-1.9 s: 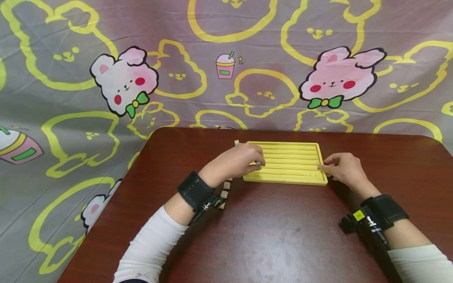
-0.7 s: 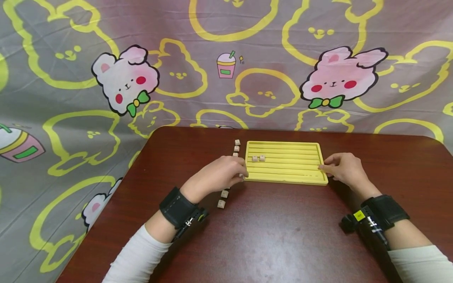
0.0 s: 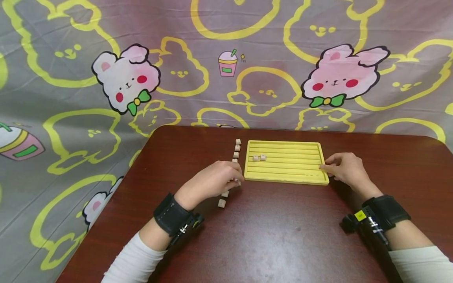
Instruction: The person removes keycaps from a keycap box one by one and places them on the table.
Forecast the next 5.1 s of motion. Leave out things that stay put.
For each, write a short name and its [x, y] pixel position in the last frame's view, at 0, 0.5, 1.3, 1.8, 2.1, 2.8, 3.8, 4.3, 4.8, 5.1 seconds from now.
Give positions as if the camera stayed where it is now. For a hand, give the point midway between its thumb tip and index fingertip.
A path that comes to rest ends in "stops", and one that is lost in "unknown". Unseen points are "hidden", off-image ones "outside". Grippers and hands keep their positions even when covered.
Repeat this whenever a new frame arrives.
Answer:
beige keycap: [237, 182] [233, 186] [230, 193] [226, 197] [224, 200] [220, 208] [219, 215] stops
left hand: [231, 182] [228, 187] [224, 195] [220, 200] [219, 202] [215, 210] stops

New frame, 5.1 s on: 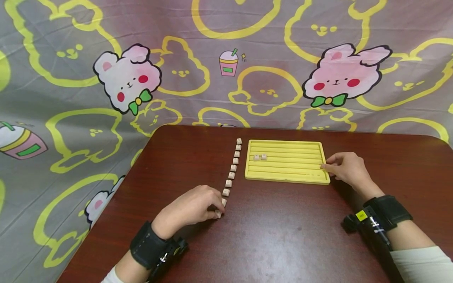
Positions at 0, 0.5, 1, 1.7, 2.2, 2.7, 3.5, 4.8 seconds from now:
left hand: [213, 212] [217, 199] [232, 181] [253, 156] [257, 153] [259, 154] [257, 156] [256, 157]

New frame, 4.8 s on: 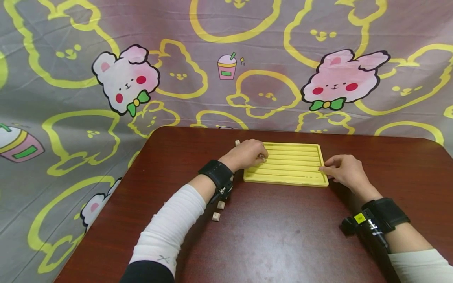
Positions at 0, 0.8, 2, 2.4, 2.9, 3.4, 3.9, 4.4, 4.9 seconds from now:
beige keycap: [262, 156] [263, 157] [262, 163] [260, 164] [256, 165] [252, 166] [250, 170] hidden hidden
left hand: [255, 160] [256, 160] [254, 164] [252, 166] [249, 167] [246, 168] [243, 172] [238, 176] [230, 185]

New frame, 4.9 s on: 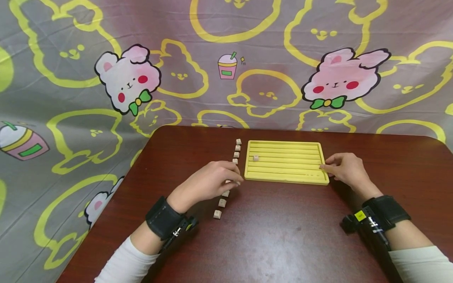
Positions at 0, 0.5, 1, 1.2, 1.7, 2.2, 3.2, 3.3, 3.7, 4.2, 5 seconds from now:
beige keycap: hidden hidden hidden [229, 204] [223, 211] [220, 216] [216, 225] stops
left hand: [230, 184] [224, 191] [222, 198] [221, 202] [217, 209] [213, 216] [210, 224] stops

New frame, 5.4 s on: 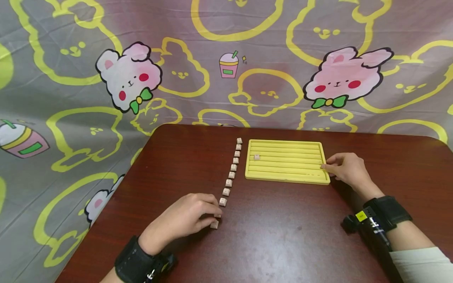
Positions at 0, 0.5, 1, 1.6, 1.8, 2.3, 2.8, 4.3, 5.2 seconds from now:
left hand: [211, 216] [226, 186] [240, 162] [249, 155] [250, 154] [252, 156] [251, 157] [246, 158] [245, 163]

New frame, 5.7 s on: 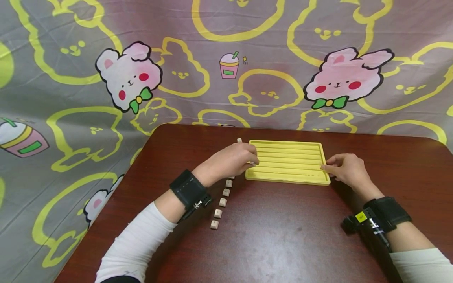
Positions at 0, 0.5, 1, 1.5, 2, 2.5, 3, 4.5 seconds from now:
beige keycap: [252, 164] [249, 169] [247, 175] [243, 181] [242, 187] [238, 196] [233, 204] [219, 225]
left hand: [244, 166] [241, 171] [239, 176] [235, 182] [234, 187] [229, 195] [225, 203] [211, 224]

